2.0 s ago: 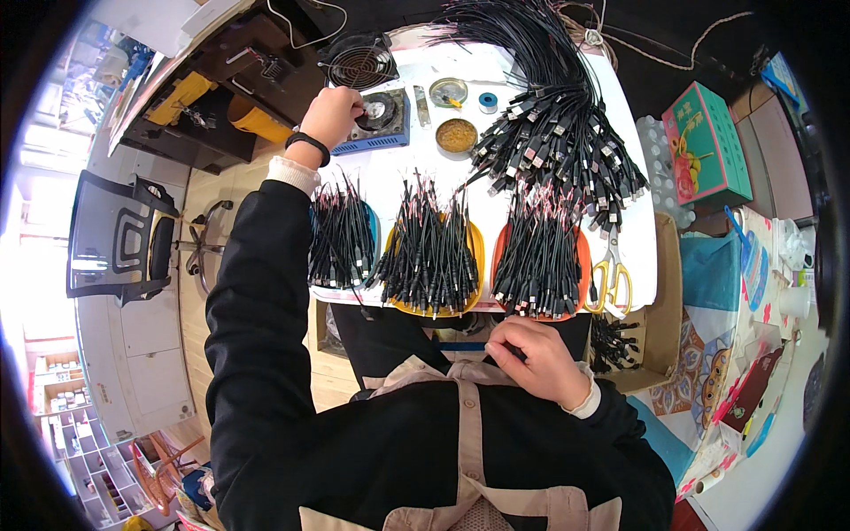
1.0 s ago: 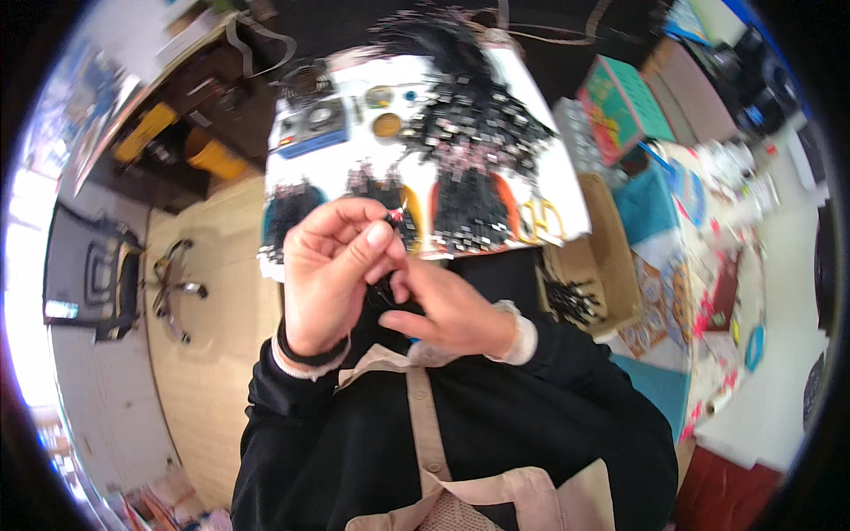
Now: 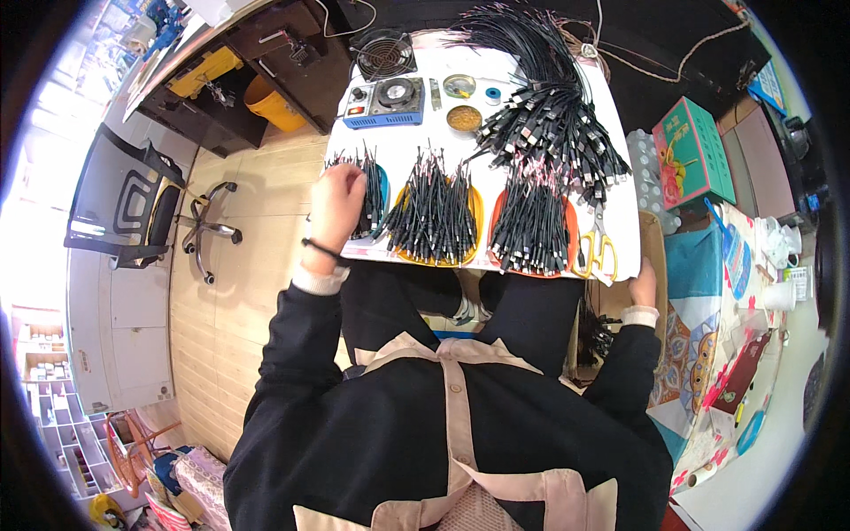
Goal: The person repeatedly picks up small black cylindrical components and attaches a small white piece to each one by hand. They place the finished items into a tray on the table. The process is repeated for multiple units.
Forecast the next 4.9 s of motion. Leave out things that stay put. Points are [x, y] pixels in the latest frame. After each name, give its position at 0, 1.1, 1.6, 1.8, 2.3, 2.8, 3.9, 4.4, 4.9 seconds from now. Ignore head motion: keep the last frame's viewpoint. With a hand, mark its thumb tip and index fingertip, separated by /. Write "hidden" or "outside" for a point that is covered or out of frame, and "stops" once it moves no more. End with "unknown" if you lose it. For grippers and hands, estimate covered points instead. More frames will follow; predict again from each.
short black cable: hidden [360, 166] [360, 218] [376, 232] [382, 261] [415, 277] [434, 282] [434, 284] [429, 289]
short black cable: hidden [464, 177] [466, 174] [465, 172] [440, 169] [429, 275] [438, 282] [437, 284] [432, 289]
left hand: [362, 177]/[358, 175] [359, 157]/[353, 163] [356, 200]/[371, 205] [371, 214]/[386, 219] [381, 221]/[393, 214] [408, 243]/[419, 229] [428, 282]/[436, 270] [432, 289]/[445, 282] [428, 279]/[439, 270]
right hand: [633, 264]/[634, 257] [444, 206]/[467, 210] [453, 198]/[466, 205] [450, 194]/[464, 199] [439, 178]/[446, 180] [422, 260]/[426, 256] [445, 275]/[443, 266] [444, 285]/[438, 277] [440, 292]/[445, 281]

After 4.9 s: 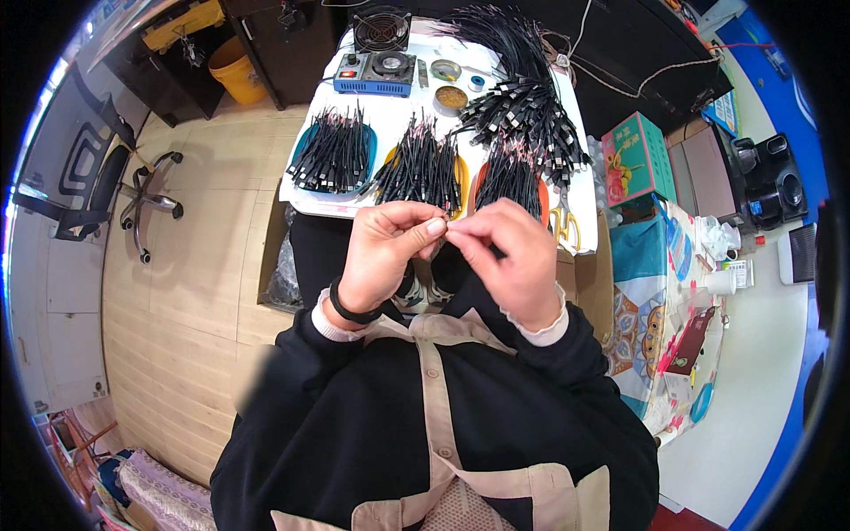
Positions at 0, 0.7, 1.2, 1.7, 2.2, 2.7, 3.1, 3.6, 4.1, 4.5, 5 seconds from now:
short black cable: [442, 231] [459, 232] [476, 222] [481, 221] [474, 220] [456, 239] [471, 221] [469, 221] [485, 217] [492, 235] [474, 222]
short black cable: hidden hidden hidden [532, 198] [541, 179] [549, 222] [488, 210] [475, 225] [488, 217] [494, 235] hidden
left hand: [438, 223]/[449, 215] [450, 237]/[461, 230] [468, 219]/[476, 218] [475, 221]/[484, 224] [467, 220]/[475, 220] [458, 216]/[470, 216] [465, 190]/[482, 185] [464, 199]/[478, 192] [478, 220]/[490, 220] [480, 237]/[493, 241] [470, 227]/[479, 233]
right hand: [458, 231]/[463, 220] [469, 215]/[463, 215] [537, 188]/[538, 189] [531, 177]/[532, 179] [544, 165]/[551, 167] [559, 206]/[561, 212] [494, 216]/[493, 213] [478, 225]/[476, 221] [499, 217]/[497, 213] [501, 227]/[494, 226] [556, 134]/[553, 140]

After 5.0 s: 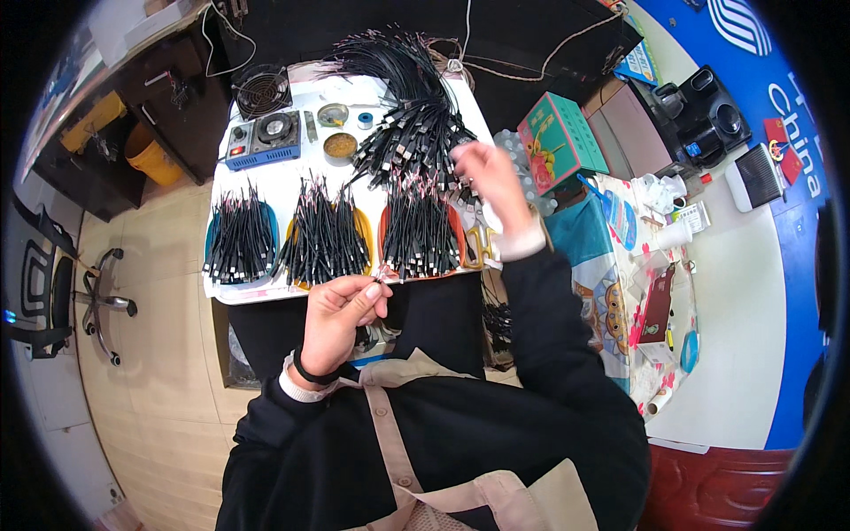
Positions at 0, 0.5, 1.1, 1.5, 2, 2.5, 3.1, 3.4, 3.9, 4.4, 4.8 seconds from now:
short black cable: [380, 280] [373, 278] [367, 198] [409, 338] [371, 273] [388, 284] [407, 318] [403, 317] [396, 303] [374, 328] [383, 343]
long black USB cable: hidden [461, 122] [373, 289] [384, 277] [376, 283] [390, 287] hidden hidden hidden hidden hidden
left hand: [376, 287]/[389, 290] [370, 282]/[382, 283] [366, 208]/[383, 213] [400, 345]/[414, 349] [364, 285]/[376, 264] [383, 295]/[395, 287] [397, 324]/[412, 323] [395, 321]/[409, 322] [390, 312]/[401, 317] [366, 332]/[375, 340] [374, 350]/[384, 355]
right hand: [454, 152]/[452, 158] [469, 130]/[474, 138] [374, 362]/[385, 353] [391, 283]/[381, 272] [377, 302]/[385, 297] [402, 292]/[397, 279] [412, 300]/[403, 297] [406, 299]/[391, 293] [413, 268]/[415, 301] [431, 286]/[431, 291] [398, 346]/[394, 330]

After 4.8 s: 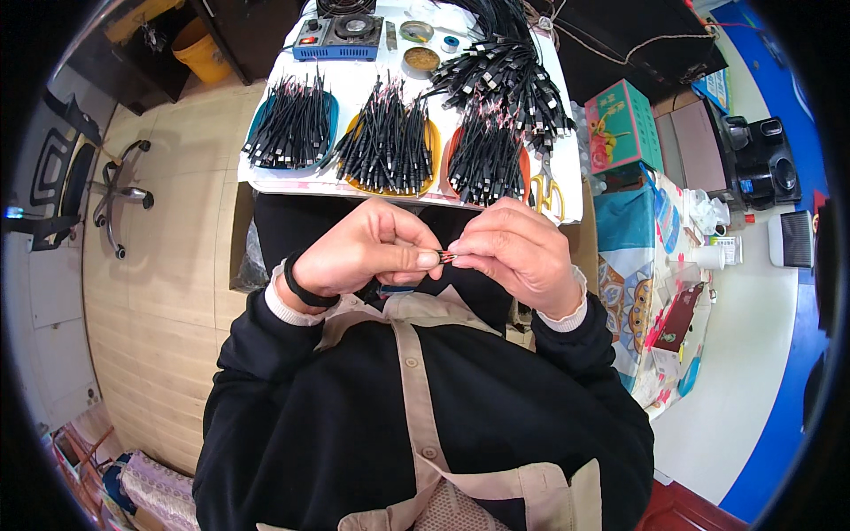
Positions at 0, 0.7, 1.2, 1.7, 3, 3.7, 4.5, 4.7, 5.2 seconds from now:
short black cable: [442, 256] [436, 248] [437, 244] [439, 246] [427, 269] [430, 267] [437, 270] [432, 260] [434, 236]
left hand: [431, 263]/[438, 272] [426, 258]/[425, 248] [421, 264]/[436, 239] [430, 257]/[429, 249] [413, 267]/[431, 267] [422, 266]/[433, 261] [422, 266]/[442, 265] [422, 264]/[436, 255] [430, 236]/[439, 229]
right hand: [457, 264]/[462, 244] [458, 243]/[453, 244] [454, 242]/[449, 258] [448, 253]/[461, 240] [440, 274]/[450, 257] [443, 268]/[452, 255] [446, 270]/[452, 258] [445, 256]/[440, 250] [446, 237]/[443, 228]

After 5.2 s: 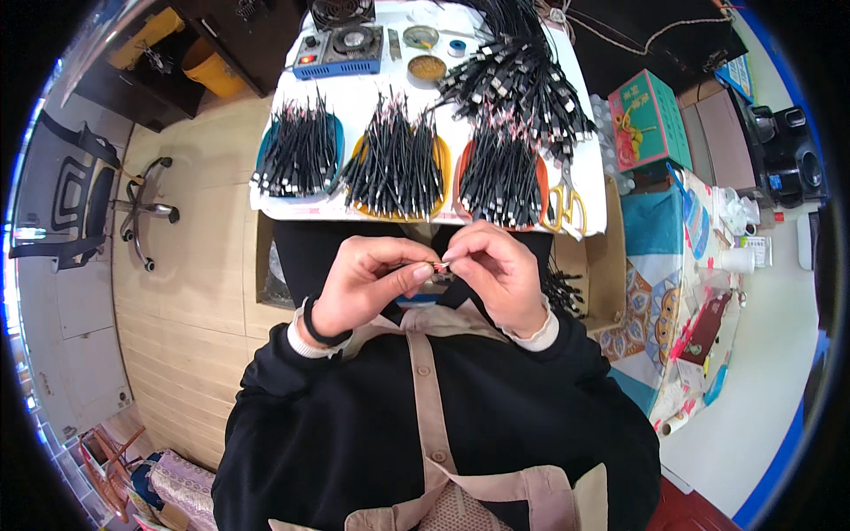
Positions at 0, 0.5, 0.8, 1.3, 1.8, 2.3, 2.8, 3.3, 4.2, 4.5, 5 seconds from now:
short black cable: [440, 268] [422, 58] [424, 70] [426, 69] [346, 50] [337, 45] [342, 41] [348, 152] [609, 229] hidden hidden
left hand: [434, 271]/[444, 262] [426, 59]/[425, 58] [421, 67]/[422, 66] [426, 69]/[424, 66] [346, 49]/[345, 43] [332, 44]/[332, 43] [333, 39]/[332, 40] [347, 136]/[349, 125] [342, 222]/[349, 209] [317, 149]/[314, 146] [335, 124]/[322, 128]
right hand: [452, 268]/[450, 258] [431, 301]/[426, 294] [444, 286]/[435, 282] [444, 282]/[441, 279] [435, 285]/[435, 283] [435, 283]/[434, 280] [438, 283]/[437, 279] [434, 273]/[429, 250] [604, 223]/[593, 236] [586, 218]/[582, 218] [625, 241]/[618, 237]

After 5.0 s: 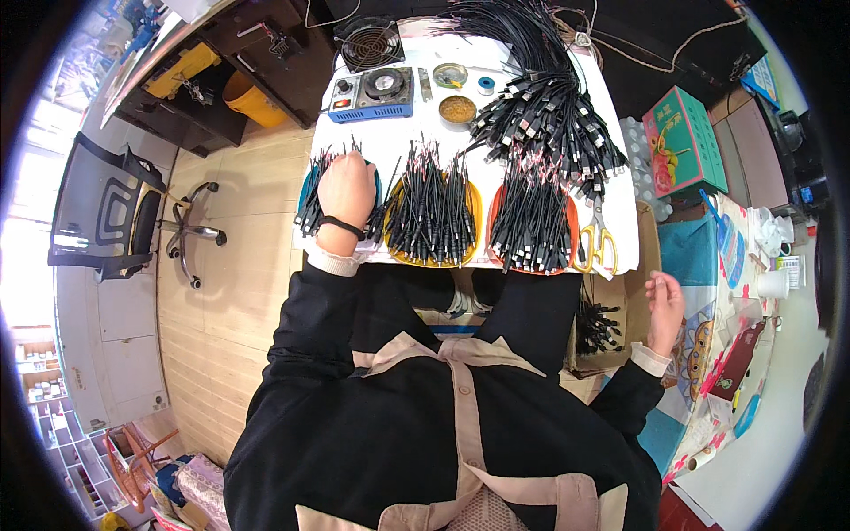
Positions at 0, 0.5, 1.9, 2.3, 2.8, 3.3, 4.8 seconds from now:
short black cable: hidden [351, 166] [328, 231] [348, 268] [420, 270] [453, 283] [444, 316]
short black cable: hidden hidden [383, 194] [391, 208] [424, 265] [457, 281] [450, 312]
left hand: [372, 167]/[360, 170] [355, 162]/[347, 169] [325, 228]/[335, 227] [339, 228]/[351, 227] [414, 250]/[428, 251] [448, 283]/[460, 283] [435, 306]/[446, 322]
right hand: [658, 275]/[652, 271] [400, 204]/[415, 205] [397, 202]/[401, 201] [420, 220]/[406, 214] [432, 324]/[413, 311] [464, 277]/[466, 268] [463, 298]/[458, 290]

